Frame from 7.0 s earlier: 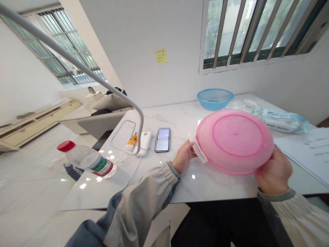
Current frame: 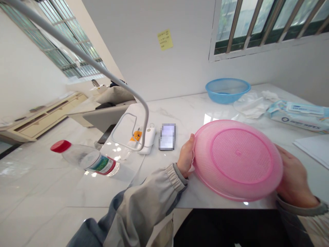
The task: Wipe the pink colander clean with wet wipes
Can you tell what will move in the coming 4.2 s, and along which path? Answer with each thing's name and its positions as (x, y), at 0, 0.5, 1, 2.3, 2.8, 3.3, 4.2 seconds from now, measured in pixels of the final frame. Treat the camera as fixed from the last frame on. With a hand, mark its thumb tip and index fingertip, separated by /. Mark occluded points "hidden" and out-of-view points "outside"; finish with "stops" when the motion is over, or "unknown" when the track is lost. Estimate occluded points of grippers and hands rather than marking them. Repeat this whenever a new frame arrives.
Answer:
white wet wipe: (193, 163) (193, 156) hidden (194, 157) (193, 159) (193, 158) (196, 158)
right hand: (264, 146)/(262, 141) (267, 146)/(263, 141) (266, 146)/(264, 142) (266, 146)/(263, 143) (264, 148)/(265, 149) (261, 148)/(261, 147) (261, 149)/(264, 149)

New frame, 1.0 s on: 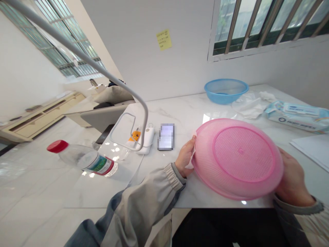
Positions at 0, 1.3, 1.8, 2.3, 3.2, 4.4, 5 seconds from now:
right hand: (264, 146)/(262, 142) (263, 146)/(261, 143) (261, 148)/(262, 149) (259, 147)/(259, 147) (259, 148)/(262, 149) stops

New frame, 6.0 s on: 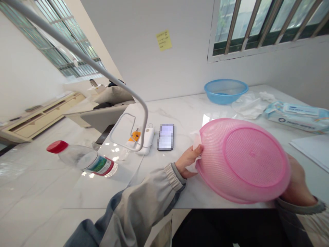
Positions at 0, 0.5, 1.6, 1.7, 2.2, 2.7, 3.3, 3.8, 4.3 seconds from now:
pink plastic colander: (244, 160) (243, 160) (242, 159) (241, 159) (240, 158) (241, 159) (242, 159) (253, 155) (254, 149)
white wet wipe: (195, 148) (195, 148) (194, 153) (194, 153) (194, 152) (196, 156) (196, 158) (208, 160) (231, 176)
left hand: (203, 146)/(213, 148) (203, 143)/(213, 145) (202, 142)/(212, 143) (202, 142)/(212, 143) (200, 140)/(195, 140) (200, 139)/(198, 145) (201, 140)/(193, 151) (206, 144)/(208, 158) (233, 186)/(233, 176)
right hand: (270, 152)/(275, 153) (268, 152)/(274, 155) (267, 150)/(268, 149) (266, 150)/(268, 150) (264, 150)/(266, 146) (266, 150)/(267, 148) (267, 150)/(269, 151) unknown

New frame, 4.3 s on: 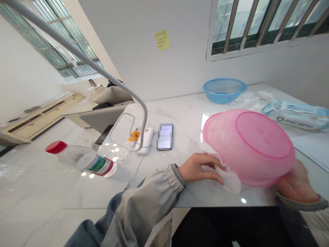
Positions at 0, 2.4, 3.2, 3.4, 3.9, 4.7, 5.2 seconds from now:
pink plastic colander: (249, 147) (246, 151) (217, 113) (218, 115) (220, 116) (233, 117) (241, 122)
white wet wipe: (225, 173) (188, 147) (203, 148) (205, 149) (210, 153) (219, 152) (222, 150)
left hand: (226, 182)/(227, 172) (199, 148)/(197, 150) (207, 145)/(209, 141) (211, 149)/(212, 145) (214, 154)/(219, 152) (219, 154)/(220, 151) (214, 152)/(213, 144)
right hand: (276, 151)/(276, 147) (268, 188)/(241, 177) (252, 178)/(225, 163) (242, 185)/(216, 168) (222, 182)/(209, 167) (228, 159)/(221, 157) (230, 156)/(226, 155)

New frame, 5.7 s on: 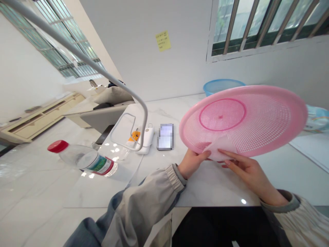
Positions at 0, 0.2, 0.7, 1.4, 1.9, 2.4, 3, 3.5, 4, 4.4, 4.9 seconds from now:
pink plastic colander: (239, 121) (241, 124) (243, 126) (242, 121) (238, 124) (250, 116) (245, 123) (243, 121) (240, 119) (238, 117) (236, 118)
white wet wipe: (220, 149) (220, 149) (221, 151) (225, 155) (225, 160) (228, 154) (221, 154) stops
left hand: (214, 152)/(212, 143) (215, 153)/(213, 142) (217, 156)/(212, 141) (218, 164)/(214, 156) (217, 161)/(213, 169) (222, 162)/(220, 159) (218, 156)/(214, 156) (223, 164)/(218, 150) (218, 155)/(213, 157) (218, 155)/(214, 156) (219, 157)/(217, 157)
right hand: (224, 161)/(219, 151) (225, 160)/(220, 152) (226, 158)/(222, 152) (231, 155)/(229, 152) (229, 160)/(226, 160) (233, 153)/(231, 154) (229, 158)/(224, 153) (230, 158)/(226, 154) (228, 159)/(224, 155) (230, 157)/(226, 155) (230, 156)/(227, 153)

